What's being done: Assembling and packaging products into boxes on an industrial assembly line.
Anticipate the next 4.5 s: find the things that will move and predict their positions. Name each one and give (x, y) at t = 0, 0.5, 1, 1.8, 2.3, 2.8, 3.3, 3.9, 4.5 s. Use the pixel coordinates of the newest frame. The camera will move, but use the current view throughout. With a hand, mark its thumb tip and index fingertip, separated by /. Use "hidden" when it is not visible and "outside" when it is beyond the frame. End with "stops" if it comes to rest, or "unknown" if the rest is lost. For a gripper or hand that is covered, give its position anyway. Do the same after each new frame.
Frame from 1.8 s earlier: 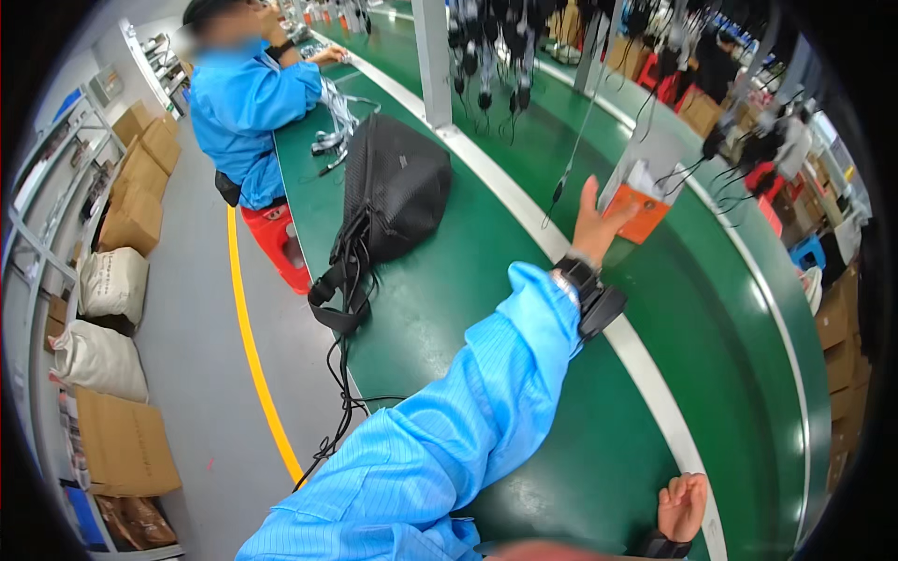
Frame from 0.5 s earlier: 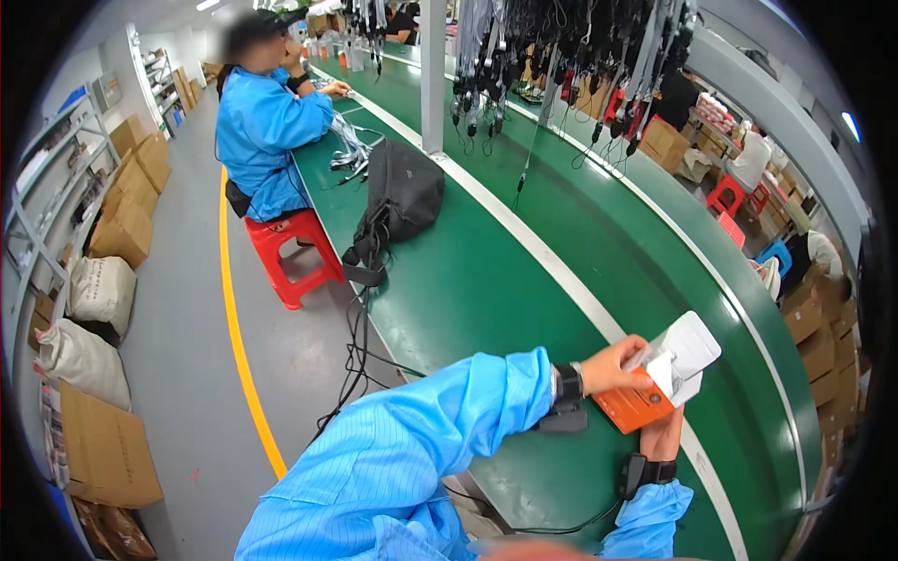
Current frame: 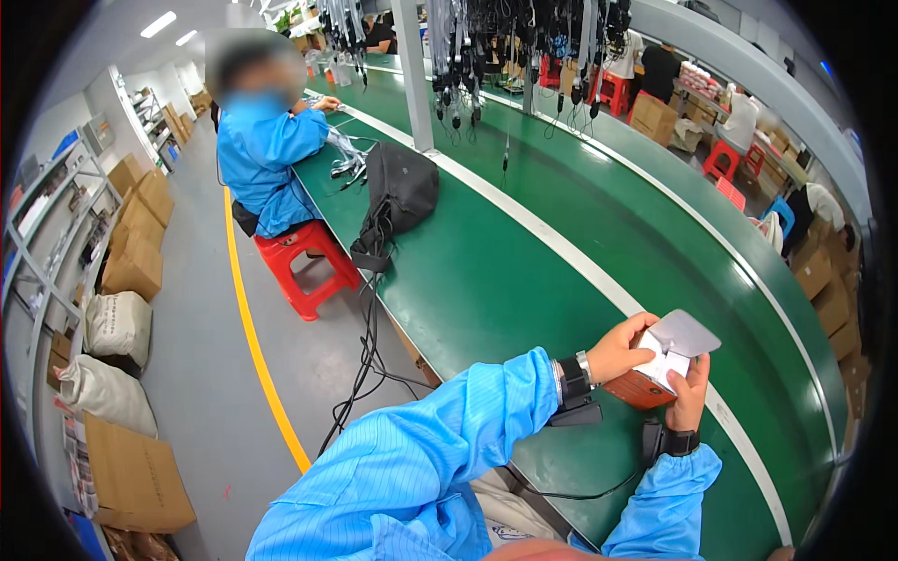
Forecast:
orange and white product box: (651, 370) (648, 377) (647, 379) (658, 378) (752, 540) (751, 548) hidden hidden hidden
left hand: (655, 354)/(664, 329) (651, 371)/(660, 360) (658, 371)/(660, 362) (656, 337)/(657, 333) (656, 329)/(658, 330) (635, 325)/(642, 326) (654, 337)/(658, 340) (642, 327)/(644, 326) (632, 328)/(635, 328)
right hand: (679, 369)/(690, 339) (659, 392)/(673, 368) (665, 384)/(668, 367) (658, 412)/(679, 374) (746, 536)/(755, 537) (741, 541)/outside (735, 544)/(737, 541) (677, 378)/(689, 387) (624, 456)/(650, 436)

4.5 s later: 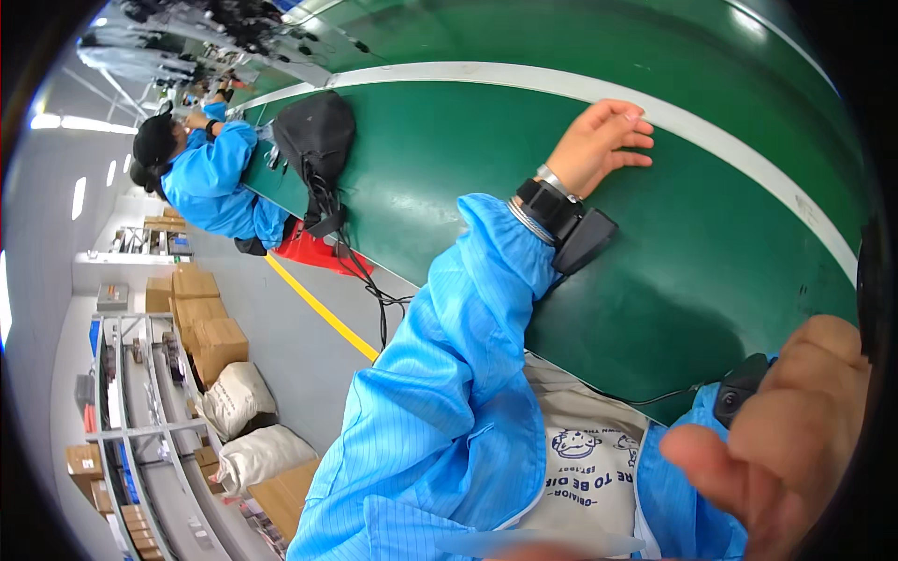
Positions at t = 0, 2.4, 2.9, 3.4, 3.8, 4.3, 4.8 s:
left hand: (628, 112)/(637, 111) (589, 108)/(603, 104) (607, 111)/(622, 109) unknown
right hand: (609, 391)/(654, 346) (767, 539)/(767, 546) unknown

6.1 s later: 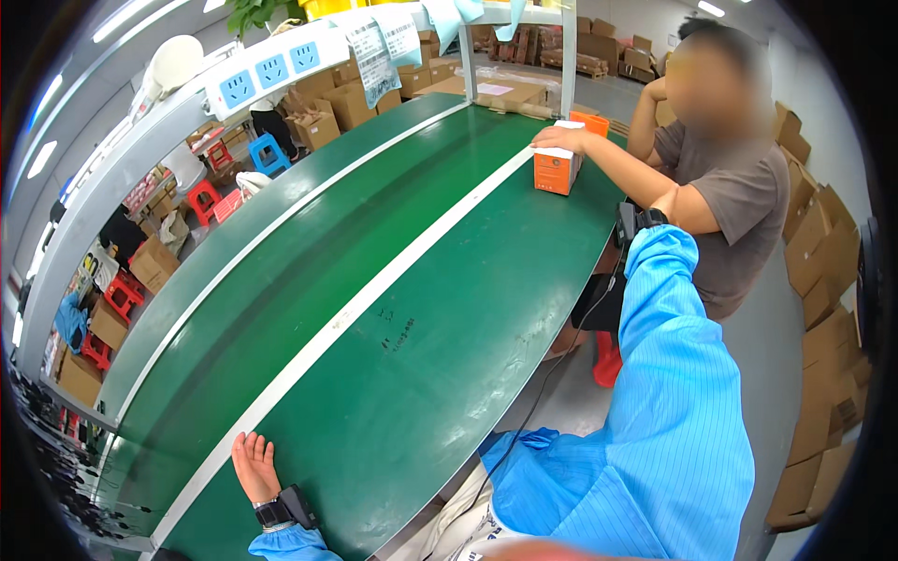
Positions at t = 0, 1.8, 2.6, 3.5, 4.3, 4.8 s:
right hand: (680, 197)/(665, 219) (647, 177)/(636, 191) (704, 224)/(697, 230) (652, 158)/(657, 166) (615, 159)/(633, 150) (623, 182)/(637, 155)

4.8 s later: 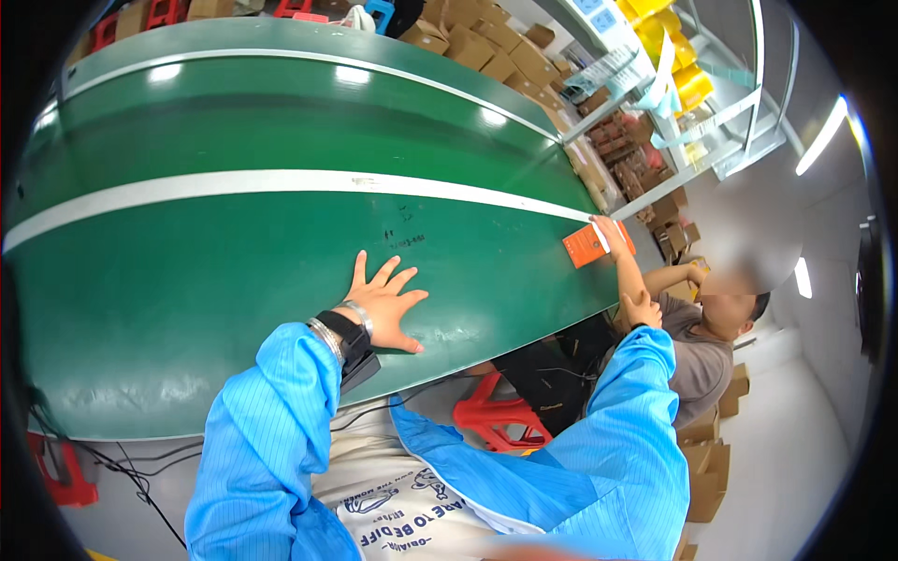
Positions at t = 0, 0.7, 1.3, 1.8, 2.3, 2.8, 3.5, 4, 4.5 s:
left hand: (418, 352)/(419, 291) (271, 249)/(284, 234) (127, 271)/(144, 256) (130, 193)/(170, 203) (135, 180)/(147, 185) (117, 171)/(133, 175) (101, 190)/(116, 180) (193, 183)/(217, 188) (402, 151)/(415, 170)
right hand: (625, 296)/(648, 290) (552, 241)/(544, 237) (517, 184)/(499, 179) (511, 288)/(515, 276) (496, 302)/(502, 285) (505, 308)/(510, 291) (631, 211)/(607, 190) (417, 152)/(398, 146) (448, 146)/(430, 135)

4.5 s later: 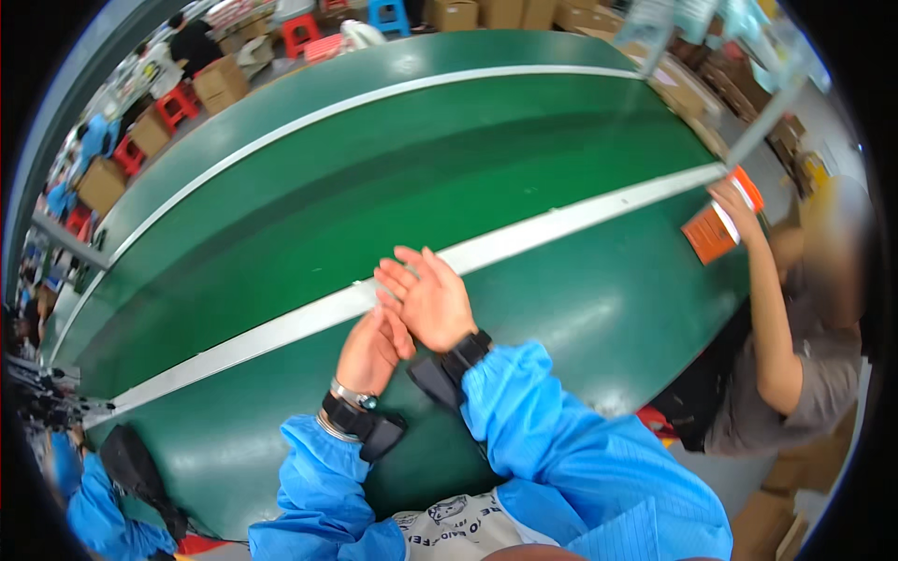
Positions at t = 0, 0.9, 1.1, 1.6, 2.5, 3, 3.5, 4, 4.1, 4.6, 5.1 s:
left hand: (370, 306)/(391, 326) (384, 316)/(379, 359) (380, 312)/(378, 357) (347, 315)/(359, 338) (288, 356)/(304, 336) (275, 387)/(225, 361) outside outside outside outside (307, 361)/(275, 336)
right hand: (428, 256)/(398, 254) (408, 296)/(382, 300) (395, 303)/(370, 309) (402, 279)/(380, 287) (326, 316)/(315, 319) (318, 307)/(313, 308) (312, 315)/(306, 318) (308, 321)/(302, 324) (305, 322)/(298, 324) (313, 324)/(305, 323) (315, 322)/(306, 320)

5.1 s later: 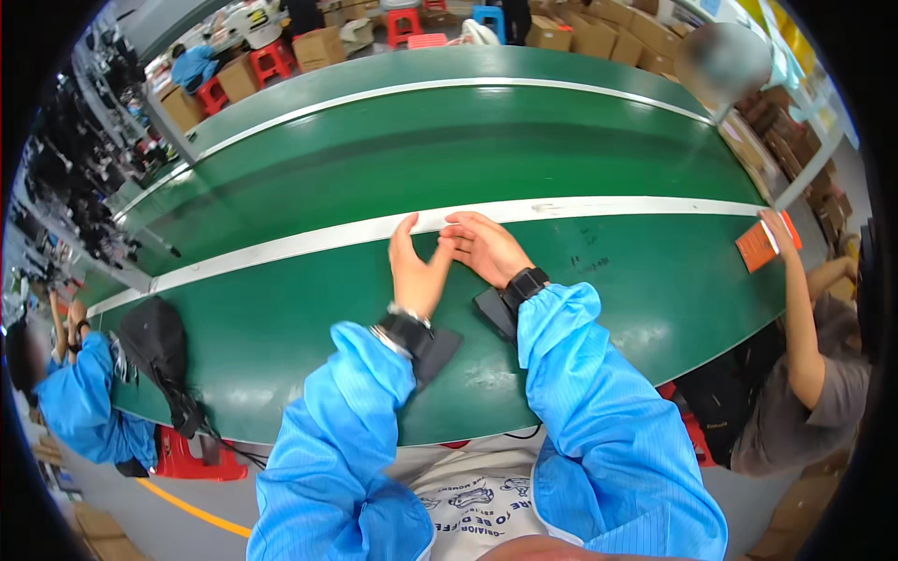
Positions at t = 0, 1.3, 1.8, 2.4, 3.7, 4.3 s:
left hand: (449, 246)/(422, 217) (435, 247)/(435, 238) (437, 245)/(437, 237) (442, 237)/(443, 233) stops

